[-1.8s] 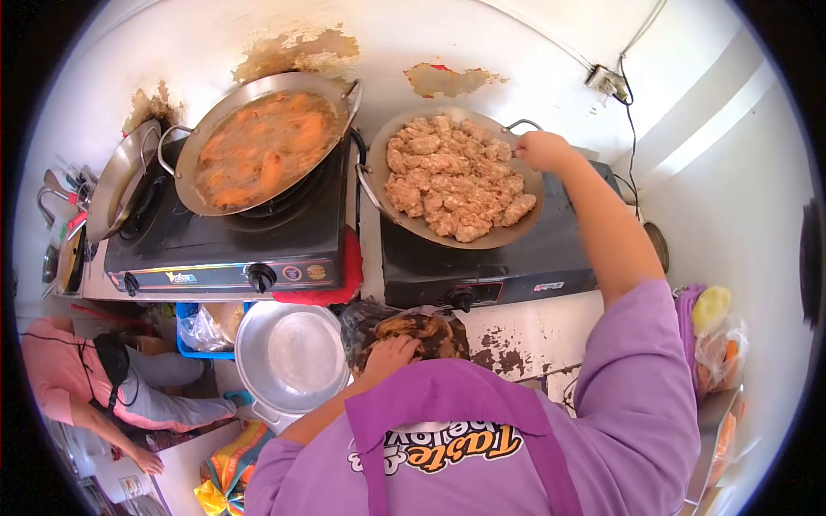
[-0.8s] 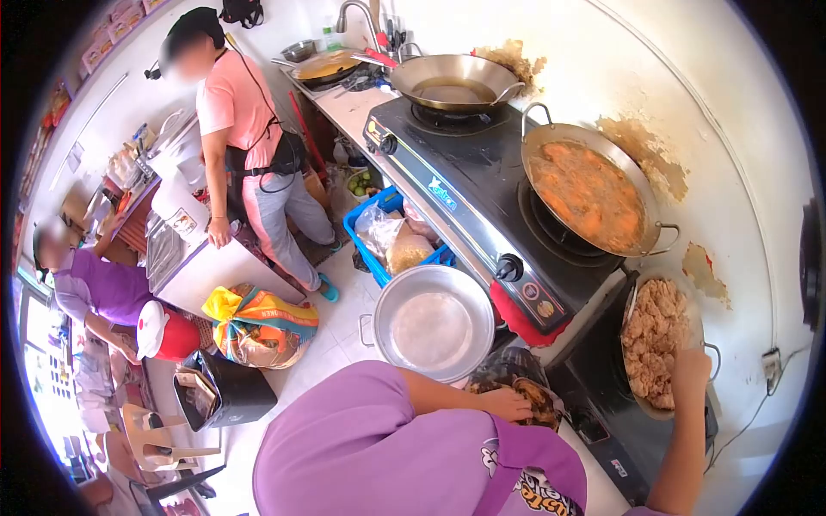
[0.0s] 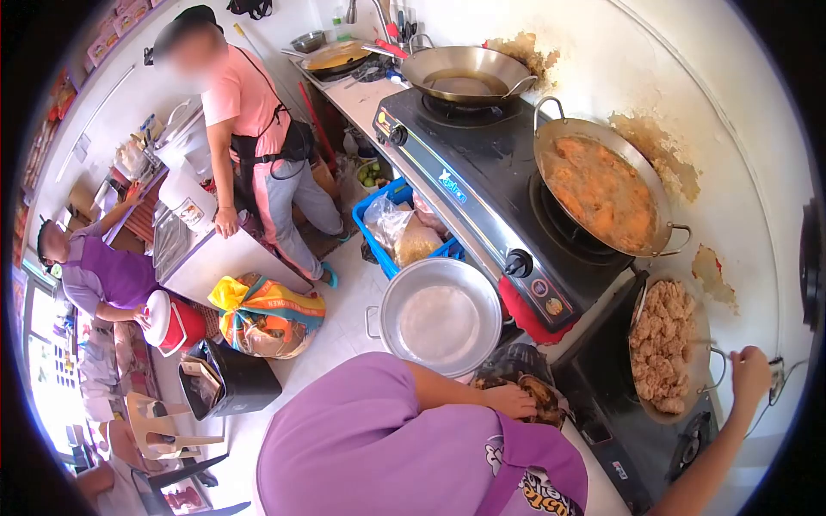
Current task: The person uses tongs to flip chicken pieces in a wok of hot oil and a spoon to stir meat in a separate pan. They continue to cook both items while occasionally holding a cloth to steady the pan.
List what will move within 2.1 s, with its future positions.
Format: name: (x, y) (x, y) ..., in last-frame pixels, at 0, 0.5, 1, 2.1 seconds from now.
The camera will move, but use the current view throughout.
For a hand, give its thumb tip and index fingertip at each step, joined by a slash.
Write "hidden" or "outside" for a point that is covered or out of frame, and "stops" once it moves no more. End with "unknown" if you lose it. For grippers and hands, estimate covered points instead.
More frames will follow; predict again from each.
metal spoon: (718, 351) (701, 351) (704, 346) (703, 342)
right hand: (733, 354)/(740, 357) (710, 360)/(715, 360) (717, 347)/(719, 345) (710, 343)/(720, 344)

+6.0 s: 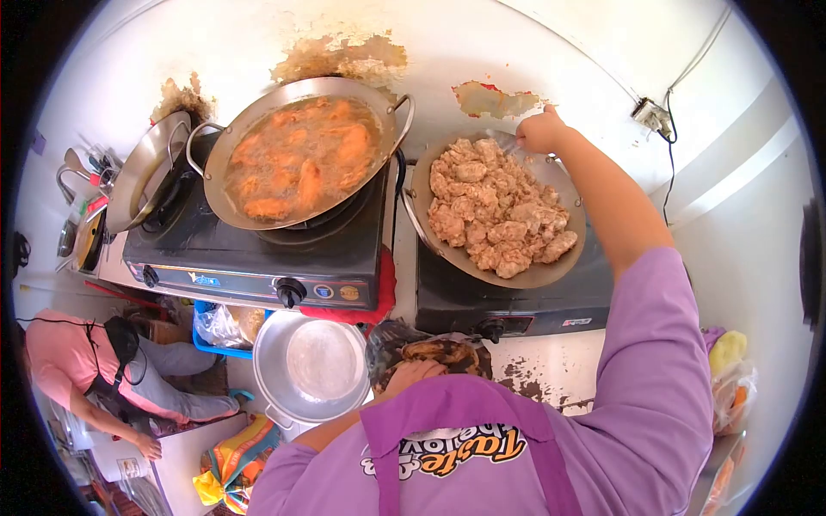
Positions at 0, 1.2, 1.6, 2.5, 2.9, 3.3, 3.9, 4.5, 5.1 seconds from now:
metal spoon: (511, 143) (523, 177) (530, 180) (540, 191) (519, 190) (503, 187) (503, 149) (510, 173) (479, 170)
right hand: (526, 144)/(527, 145) (571, 183)/(564, 178) (571, 184)/(569, 183) (573, 204)/(571, 204) (561, 193)/(559, 194) (543, 179)/(542, 177) (545, 152)/(543, 152) (534, 156)/(533, 155) (502, 153)/(504, 152)

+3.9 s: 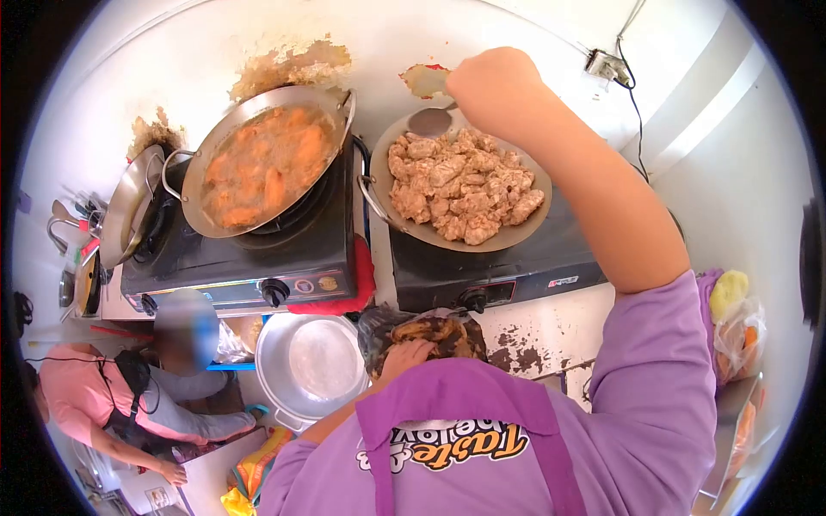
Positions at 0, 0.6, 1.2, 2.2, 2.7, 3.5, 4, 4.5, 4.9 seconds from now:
metal spoon: (438, 119) (455, 141) (426, 145) (458, 95) (428, 114) (434, 131) (482, 153) (468, 180) (492, 186)
right hand: (478, 112)/(478, 113) (474, 120)/(474, 120) (445, 124)/(448, 123) (484, 86)/(484, 86) (440, 101)/(440, 106) (462, 116)/(459, 118) (533, 169)/(527, 163) (518, 184)/(518, 183) (530, 178)/(530, 179)

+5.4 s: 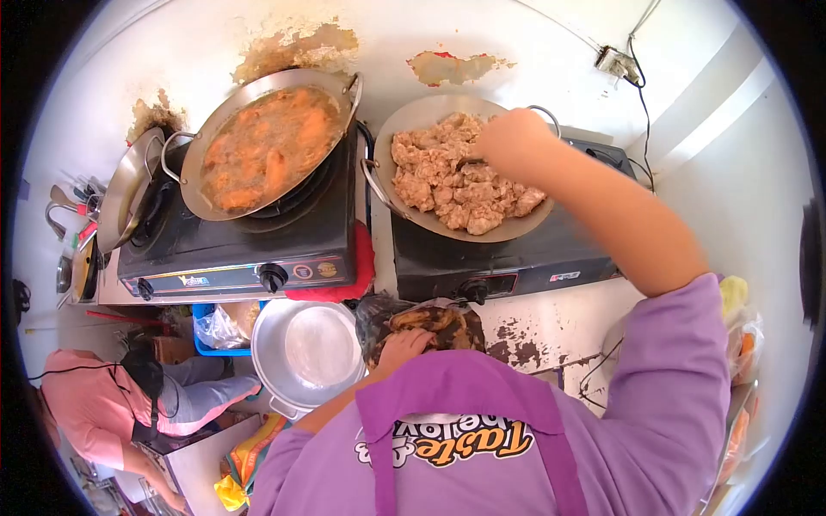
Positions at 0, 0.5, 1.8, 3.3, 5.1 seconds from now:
metal spoon: (471, 161) (509, 110) (552, 156) (491, 156) (501, 133)
right hand: (515, 155)/(514, 156) (534, 109)/(535, 110) (577, 162)/(580, 156) (486, 119)/(486, 120) (532, 137)/(532, 137)

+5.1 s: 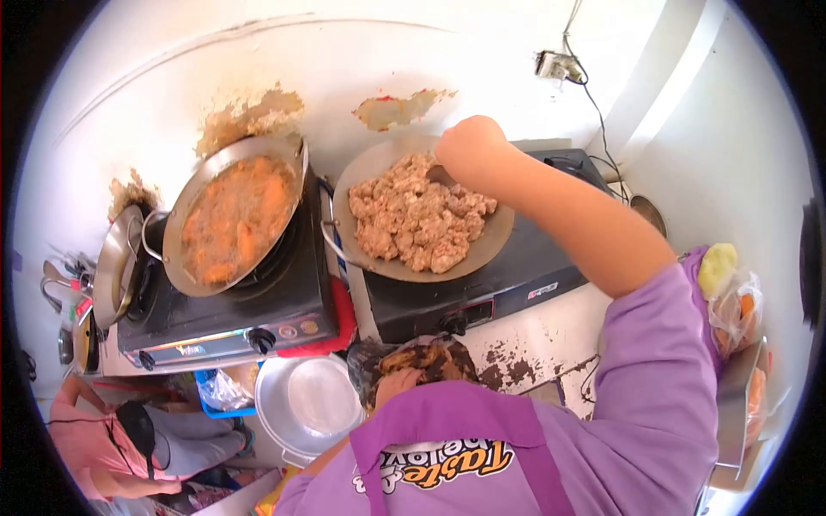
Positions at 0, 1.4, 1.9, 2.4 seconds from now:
metal spoon: (441, 173) hidden (379, 245) hidden
right hand: (471, 169)/(473, 170) (432, 213)/(436, 208) (413, 217)/(415, 216) (380, 246)/(379, 245)

